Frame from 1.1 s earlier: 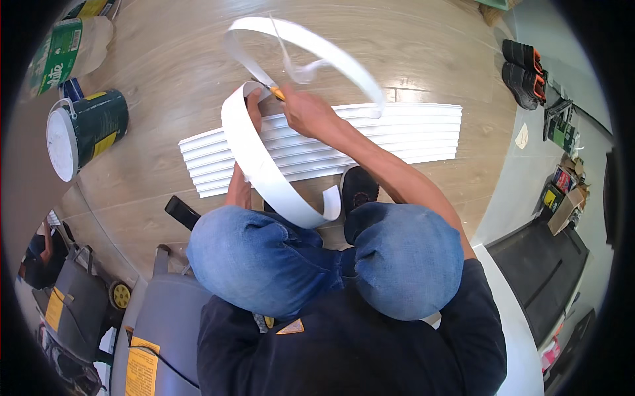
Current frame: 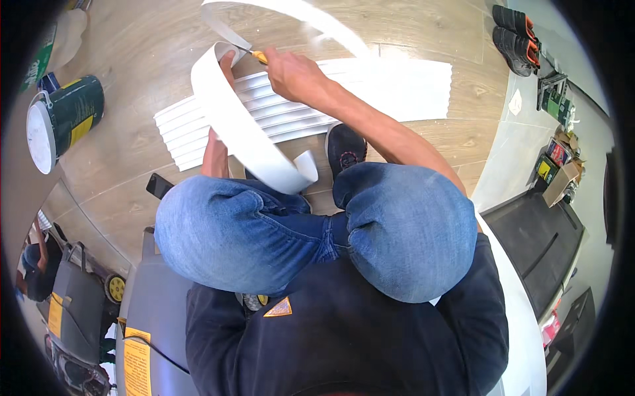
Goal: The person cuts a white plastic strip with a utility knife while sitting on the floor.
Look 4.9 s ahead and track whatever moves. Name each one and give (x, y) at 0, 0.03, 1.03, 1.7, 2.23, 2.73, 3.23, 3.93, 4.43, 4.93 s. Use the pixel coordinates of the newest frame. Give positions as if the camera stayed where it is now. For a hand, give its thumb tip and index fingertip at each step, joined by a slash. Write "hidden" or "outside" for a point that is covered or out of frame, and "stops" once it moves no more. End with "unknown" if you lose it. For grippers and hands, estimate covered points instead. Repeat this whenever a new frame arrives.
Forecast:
yellow utility knife: (259, 56) (258, 57) outside (436, 34) (438, 37) (378, 41) (345, 35) (358, 3) outside outside
wide white plastic strip: (233, 124) (236, 121) (149, 6) outside stops
narrow white plastic strip: (293, 8) (288, 9) outside outside outside outside (253, 5) outside outside outside
clear protective film: (322, 42) (301, 47) outside outside outside outside hidden hidden hidden outside
left hand: (227, 51)/(227, 52) (226, 52)/(226, 54) (164, 73)/(170, 70) (209, 65)/(215, 60) (209, 78)/(225, 71) (269, 55)/(277, 55) (285, 64)/(282, 63) (301, 80)/(314, 70) (295, 73)/(310, 66) (297, 74)/(305, 62)
right hand: (268, 70)/(273, 62) (267, 70)/(271, 62) outside (427, 41)/(437, 41) (424, 44)/(425, 50) (361, 54)/(362, 61) (328, 41)/(323, 47) (336, 13)/(335, 16) (362, 2)/(366, 6) outside/(365, 1)

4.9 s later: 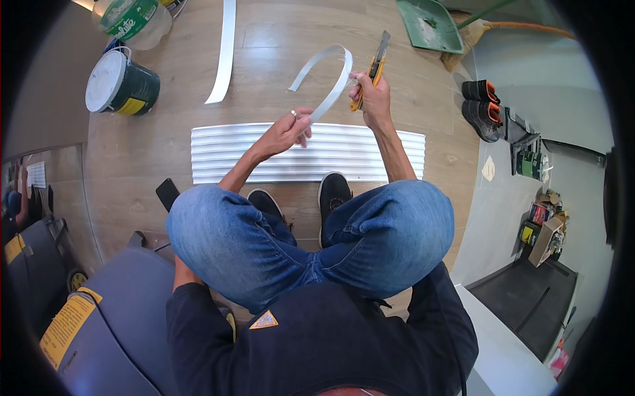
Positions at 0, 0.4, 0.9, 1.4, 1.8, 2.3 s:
yellow utility knife: (374, 69) (344, 74) (402, 84) (514, 157) (499, 131) (516, 34)
narrow white plastic strip: (346, 65) (310, 80) (269, 52) (260, 17) (166, 2) (185, 13)
clear protective film: (351, 79) (327, 78) (361, 111) (480, 137) (480, 118) hidden
left hand: (310, 118)/(316, 115) (314, 95)/(316, 97) (268, 54)/(266, 57) (206, 32)/(205, 29) (155, 31)/(155, 31) (165, 47)/(169, 50)
right hand: (361, 74)/(359, 76) (328, 86)/(331, 86) (398, 73)/(400, 68) (525, 148)/(524, 154) (493, 122)/(494, 119) (510, 23)/(507, 23)

